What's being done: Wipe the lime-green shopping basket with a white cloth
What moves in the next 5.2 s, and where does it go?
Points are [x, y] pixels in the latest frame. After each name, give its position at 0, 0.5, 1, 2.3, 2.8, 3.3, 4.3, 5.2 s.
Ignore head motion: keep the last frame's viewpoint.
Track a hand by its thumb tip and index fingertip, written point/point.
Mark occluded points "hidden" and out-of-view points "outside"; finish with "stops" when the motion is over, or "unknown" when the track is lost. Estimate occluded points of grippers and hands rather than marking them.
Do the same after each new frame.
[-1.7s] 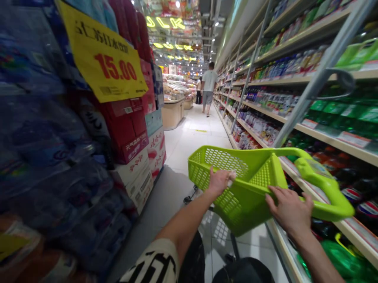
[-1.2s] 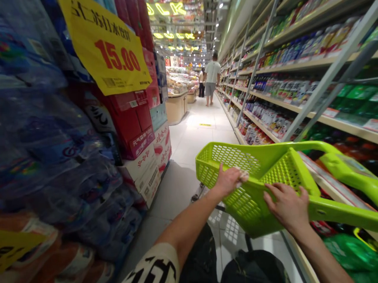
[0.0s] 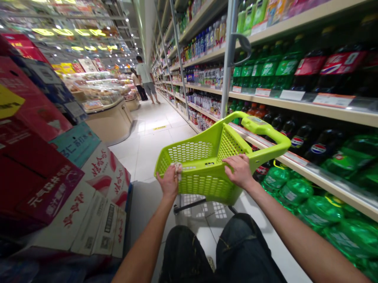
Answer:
lime-green shopping cart: [207, 169] [210, 168] [212, 167] [220, 175] [220, 175] [220, 175] [198, 171] [200, 170]
white cloth: [178, 169] [194, 167] [181, 167] [209, 162] [219, 157] [247, 173] [267, 139] [238, 191]
left hand: [173, 175]/[177, 167] [188, 174]/[192, 167] [181, 172]/[183, 165] [211, 163]/[213, 160] [222, 158]/[224, 155] [248, 176]/[245, 168] [195, 181]/[194, 163] [240, 200]/[241, 197]

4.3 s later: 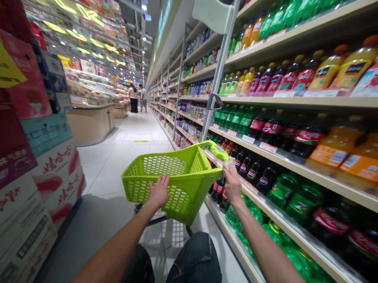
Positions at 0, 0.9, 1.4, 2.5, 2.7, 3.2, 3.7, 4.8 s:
lime-green shopping cart: [171, 181] [174, 180] [173, 181] [177, 181] [178, 181] stops
white cloth: [228, 164] [201, 202] [223, 169] [204, 194] [244, 167] [229, 171] [249, 169] [209, 183]
left hand: [166, 193]/[170, 176] [201, 209]/[203, 208] [168, 190]/[171, 175] [171, 196]/[174, 178] [172, 196]/[174, 178] [172, 197]/[174, 179] [170, 199]/[175, 180] [167, 199]/[171, 181]
right hand: [227, 179]/[221, 170] [198, 210]/[201, 194] [224, 184]/[217, 175] [214, 201]/[204, 196] [234, 186]/[232, 174] [225, 188]/[221, 178] [240, 183]/[242, 171] [210, 196]/[203, 187]

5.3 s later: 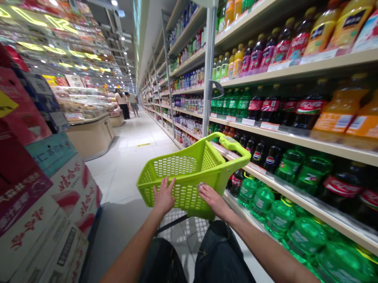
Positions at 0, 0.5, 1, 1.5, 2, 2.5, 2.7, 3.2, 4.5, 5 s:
white cloth: [200, 186] [187, 183] [167, 180] [146, 195] [164, 202] [178, 189] [185, 191] [193, 189] [221, 176] [249, 146]
left hand: [172, 196]/[175, 178] [160, 198]/[159, 180] [144, 202]/[145, 185] [133, 204]/[141, 185] [142, 199]/[149, 187] [157, 198]/[162, 183] [164, 199]/[169, 181] [174, 196]/[179, 179] [192, 195]/[195, 175] unknown
right hand: [205, 192]/[196, 188] [191, 193]/[183, 189] [173, 199]/[165, 195] [148, 208]/[144, 205] [164, 209]/[159, 206] [182, 203]/[175, 199] [188, 201]/[182, 198] [194, 198]/[188, 195] [228, 186]/[220, 180] [242, 165]/[236, 155]

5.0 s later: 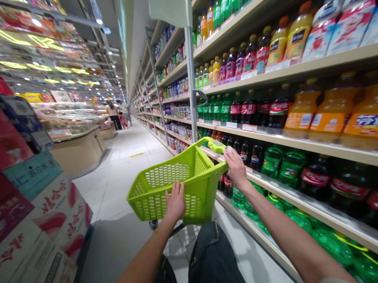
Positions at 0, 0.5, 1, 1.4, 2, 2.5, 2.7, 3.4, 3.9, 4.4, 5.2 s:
lime-green shopping cart: [175, 186] [174, 187] [172, 185] [172, 183] [172, 181] [173, 180] [173, 180] [172, 180] [172, 178] [178, 182] [178, 181]
white cloth: [228, 150] [207, 165] [200, 164] [194, 165] [188, 168] [177, 175] [188, 166] [172, 173] [170, 177] [169, 181] [151, 187]
right hand: [224, 168]/[217, 160] [214, 171]/[208, 168] [207, 174]/[199, 172] [198, 174]/[191, 172] [192, 176]/[186, 174] [182, 182]/[176, 181] [188, 178]/[181, 175] [179, 186]/[173, 168] [186, 174]/[183, 161] [186, 181]/[181, 175] [182, 183]/[178, 180]

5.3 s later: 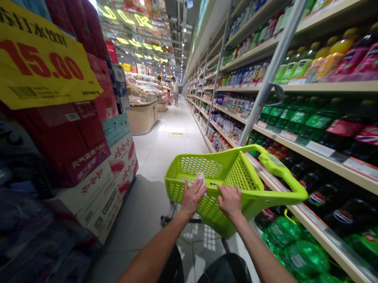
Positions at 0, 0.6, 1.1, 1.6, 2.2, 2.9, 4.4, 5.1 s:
lime-green shopping cart: [217, 187] [217, 186] [217, 186] [216, 185] [216, 184] [211, 174] [203, 169] [206, 169]
white cloth: [201, 181] [170, 175] [179, 177] [194, 179] [179, 178] [196, 186] [183, 180] [213, 191]
left hand: [193, 191]/[201, 186] [173, 186]/[181, 179] [177, 187]/[184, 180] [186, 189]/[195, 184] [176, 183]/[184, 178] [193, 195]/[201, 189] [182, 193]/[191, 188] [208, 202]/[215, 199]
right hand: [221, 193]/[217, 186] [222, 194]/[218, 187] [223, 194]/[219, 187] [224, 193]/[219, 186] [220, 193]/[218, 187] [217, 184]/[214, 179] [211, 197]/[207, 191] [220, 201]/[220, 182]

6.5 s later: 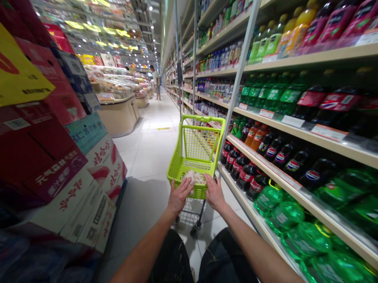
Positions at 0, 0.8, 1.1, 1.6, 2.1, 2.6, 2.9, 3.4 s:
white cloth: [190, 178] [202, 182] [198, 180] [192, 180] [176, 180] [186, 197] [184, 182] [191, 182]
left hand: [184, 190]/[193, 185] [197, 194]/[204, 190] [193, 192]/[200, 188] [185, 193]/[193, 188] [178, 195]/[186, 188] [185, 204]/[186, 192] [172, 212]/[176, 196] [173, 207]/[175, 196]
right hand: [210, 191]/[203, 176] [213, 190]/[207, 176] [215, 192]/[208, 176] [213, 194]/[202, 181] [219, 193]/[212, 180] [187, 206]/[188, 193] [187, 195]/[179, 186] [192, 200]/[185, 194]

